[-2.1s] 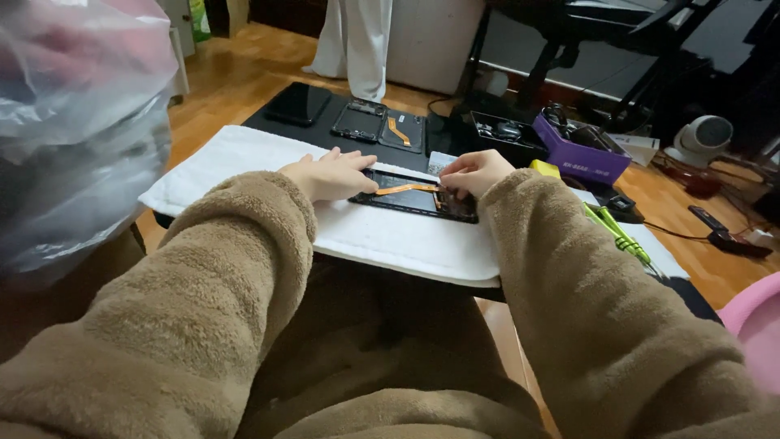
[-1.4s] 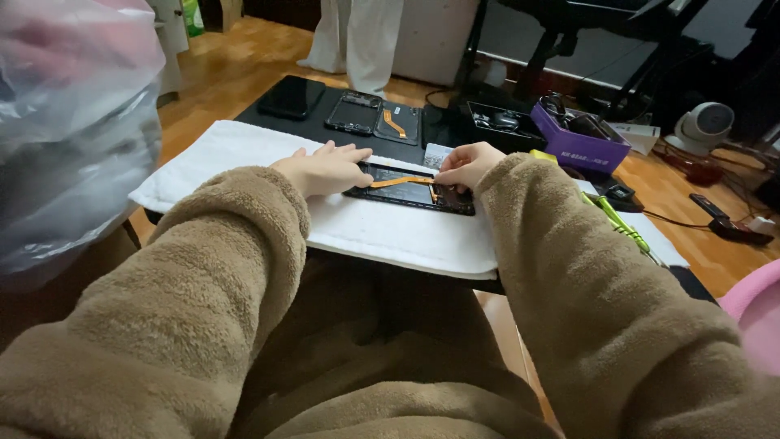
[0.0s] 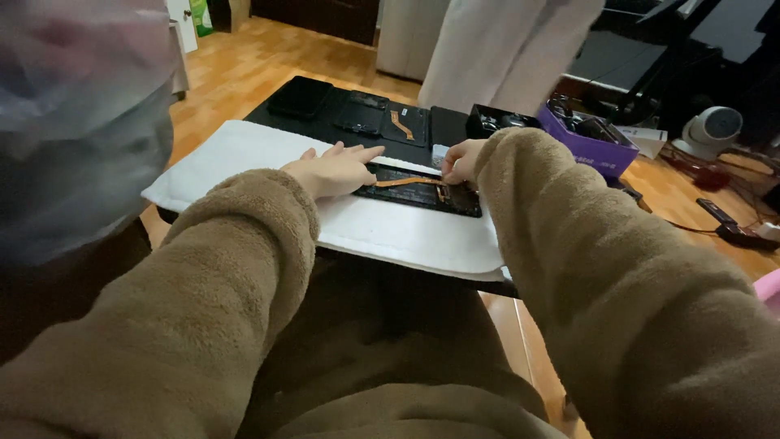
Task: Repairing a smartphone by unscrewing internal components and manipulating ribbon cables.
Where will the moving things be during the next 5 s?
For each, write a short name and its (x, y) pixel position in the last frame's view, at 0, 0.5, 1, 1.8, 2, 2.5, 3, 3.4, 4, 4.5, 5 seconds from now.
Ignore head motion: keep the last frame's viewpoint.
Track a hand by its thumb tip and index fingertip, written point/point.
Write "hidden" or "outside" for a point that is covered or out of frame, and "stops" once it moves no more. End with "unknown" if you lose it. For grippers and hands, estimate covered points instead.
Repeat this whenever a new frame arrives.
left hand: (370, 176)/(379, 150) (367, 174)/(387, 149) (366, 180)/(395, 155) (370, 179)/(397, 154) (368, 180)/(396, 154) (371, 178)/(396, 160) (374, 185)/(401, 165) (370, 180)/(395, 159) (398, 154)/(415, 143) (413, 150)/(405, 148) (422, 150)/(407, 144)

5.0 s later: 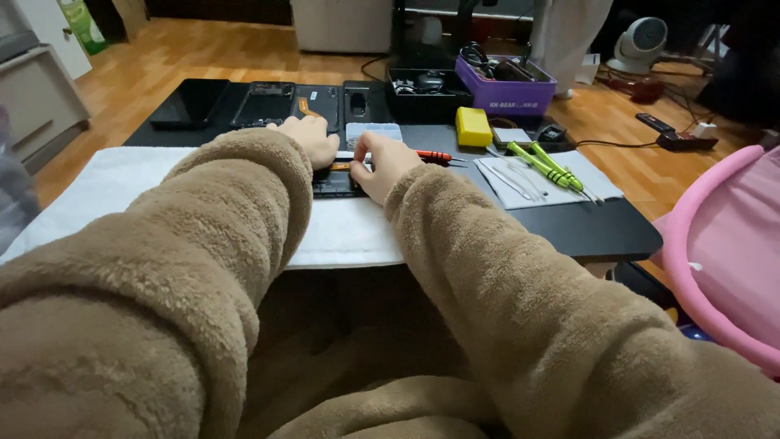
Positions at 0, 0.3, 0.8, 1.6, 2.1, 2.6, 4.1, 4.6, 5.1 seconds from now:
wide orange ribbon cable: (308, 112) (308, 112) (308, 112) (303, 114) (303, 100) (304, 80) (318, 141) (326, 161) (317, 167)
left hand: (334, 134)/(321, 129) (335, 133)/(326, 127) (337, 132)/(334, 133) (334, 132)/(327, 138) (333, 121)/(329, 105) (282, 51)/(297, 44) (277, 137)/(284, 126) (261, 139)/(270, 134) (265, 193)/(272, 142)
right hand: (353, 166)/(357, 161) (352, 166)/(357, 162) (353, 167)/(358, 162) (355, 167)/(358, 164) (354, 166)/(359, 163) (353, 156)/(360, 124) (359, 144)/(345, 128) (364, 148)/(350, 140) (357, 156)/(343, 146)

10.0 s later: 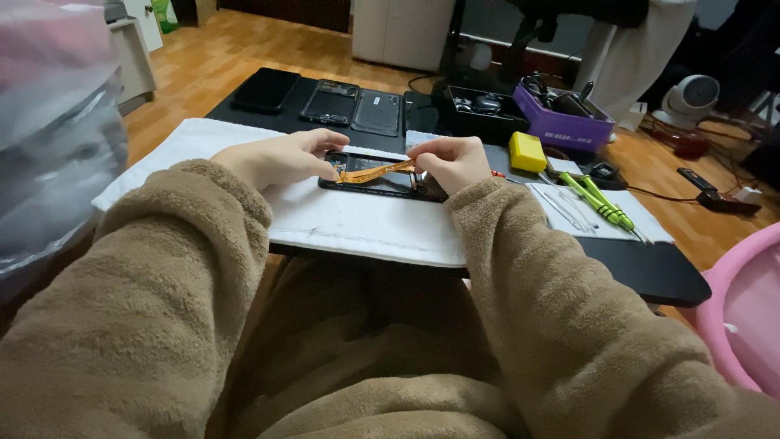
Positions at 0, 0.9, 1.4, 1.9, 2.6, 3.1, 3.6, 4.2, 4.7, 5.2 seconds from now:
left hand: (333, 182)/(345, 141) (338, 181)/(369, 148) (336, 175)/(372, 145) (332, 183)/(363, 135) (340, 184)/(367, 142) (336, 177)/(364, 139) (338, 176)/(367, 142) (347, 175)/(369, 148) (340, 175)/(366, 144) (338, 174)/(366, 144)

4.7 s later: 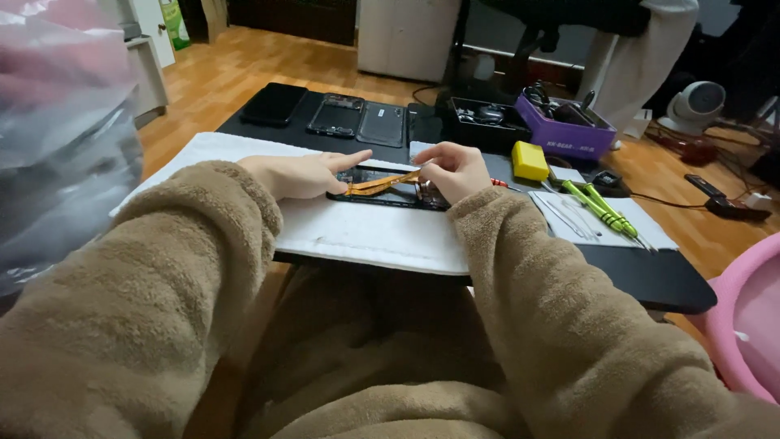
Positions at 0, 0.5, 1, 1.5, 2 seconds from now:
right hand: (422, 168)/(409, 156) (423, 177)/(418, 171) (425, 193)/(427, 183) (423, 193)/(425, 188) (424, 189)/(428, 189)

